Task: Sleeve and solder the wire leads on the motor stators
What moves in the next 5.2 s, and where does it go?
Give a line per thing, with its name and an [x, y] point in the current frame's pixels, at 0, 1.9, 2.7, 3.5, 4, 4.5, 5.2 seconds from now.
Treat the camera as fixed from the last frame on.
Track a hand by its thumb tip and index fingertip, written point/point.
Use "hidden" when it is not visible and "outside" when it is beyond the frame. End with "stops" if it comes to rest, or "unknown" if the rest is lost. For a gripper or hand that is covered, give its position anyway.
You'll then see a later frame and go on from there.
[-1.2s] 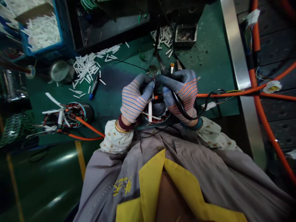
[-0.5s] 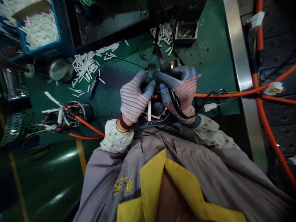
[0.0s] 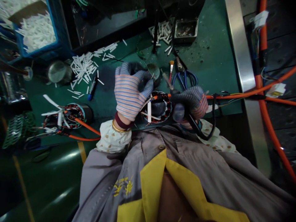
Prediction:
black corded soldering iron: [180, 102] [175, 105] [169, 92] [175, 102] [175, 95] [175, 88] [175, 97]
left hand: [157, 80]/[148, 81] [153, 83]/[144, 83] [152, 79]/[146, 81] [147, 79]/[146, 80] [148, 80]/[145, 81] [150, 78]/[146, 81] [152, 79]/[144, 79]
right hand: [163, 99]/[161, 93] [160, 106]/[160, 106] [155, 85]/[152, 73] [155, 96]/[156, 88] unknown

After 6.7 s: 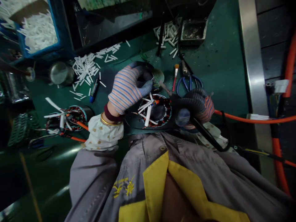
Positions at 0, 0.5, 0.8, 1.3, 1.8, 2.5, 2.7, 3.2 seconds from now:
black corded soldering iron: [180, 104] [179, 104] [178, 104] [177, 104] [184, 80] [198, 29] stops
left hand: [152, 83]/[149, 83] [151, 82]/[146, 84] [150, 82]/[147, 84] [145, 81]/[144, 81] [150, 80]/[146, 80] [145, 76]/[139, 77] [108, 74]/[103, 75] [130, 108]/[133, 103]

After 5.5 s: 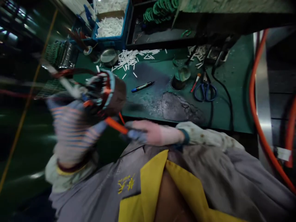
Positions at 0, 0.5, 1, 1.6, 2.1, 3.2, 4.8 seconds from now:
motor stator with orange cable: [103, 94] [174, 106] [171, 108] [171, 108] [170, 107] [174, 107] [173, 105]
blue-handled scissors: [205, 88] [205, 88] hidden hidden hidden hidden [210, 84]
right hand: [121, 141]/[120, 138] [205, 90]/[198, 90] [199, 68]/[195, 71] [193, 82]/[196, 81] [188, 82]/[187, 80] unknown

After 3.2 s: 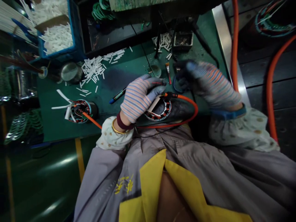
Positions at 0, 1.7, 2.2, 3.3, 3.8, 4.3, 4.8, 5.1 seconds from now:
short white insulating sleeve: hidden hidden hidden [142, 73] [144, 72] [146, 71] [147, 71] [149, 73]
left hand: [170, 87]/[162, 86] [161, 74]/[156, 71] [156, 76]/[154, 87] [149, 69]/[145, 73] [156, 70]/[147, 72] [158, 69]/[149, 74] [159, 69]/[150, 71] [163, 70]/[151, 75]

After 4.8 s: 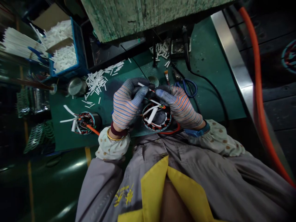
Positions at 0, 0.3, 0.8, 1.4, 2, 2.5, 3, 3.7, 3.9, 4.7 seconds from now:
black corded soldering iron: [186, 47] [186, 47] [186, 47] [186, 47] [186, 47] [196, 66] [205, 85] hidden hidden hidden
motor stator with orange cable: [157, 117] [157, 116] [158, 117] [160, 117] [164, 121] [158, 117] [157, 116] stops
short white insulating sleeve: [142, 86] [146, 87] [152, 89] hidden hidden hidden [159, 103] [152, 95] [152, 94] [154, 96]
left hand: [154, 84]/[146, 85] [158, 85]/[148, 88] [168, 91]/[152, 96] [178, 91]/[159, 91] [169, 108]/[161, 108] [161, 98]/[157, 90] [161, 93]/[157, 94] [149, 80]/[146, 84] [151, 78]/[148, 83] [149, 81]/[148, 83]
right hand: [152, 90]/[153, 97] [150, 92]/[152, 98] [159, 105]/[153, 105] [160, 110]/[157, 108] [170, 111]/[167, 105] unknown

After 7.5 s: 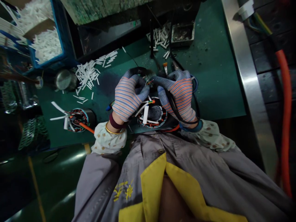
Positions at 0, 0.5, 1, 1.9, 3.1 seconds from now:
black corded soldering iron: [168, 94] [177, 100] [174, 109] [174, 96] [156, 86]
left hand: [147, 87]/[140, 90] [147, 84]/[141, 88] [146, 87]/[140, 88] [146, 85]/[142, 88] [141, 81]/[138, 84]
right hand: [156, 88]/[153, 81] [164, 98]/[159, 96] [163, 111]/[159, 106] [164, 95]/[157, 91] [146, 78]/[144, 78]

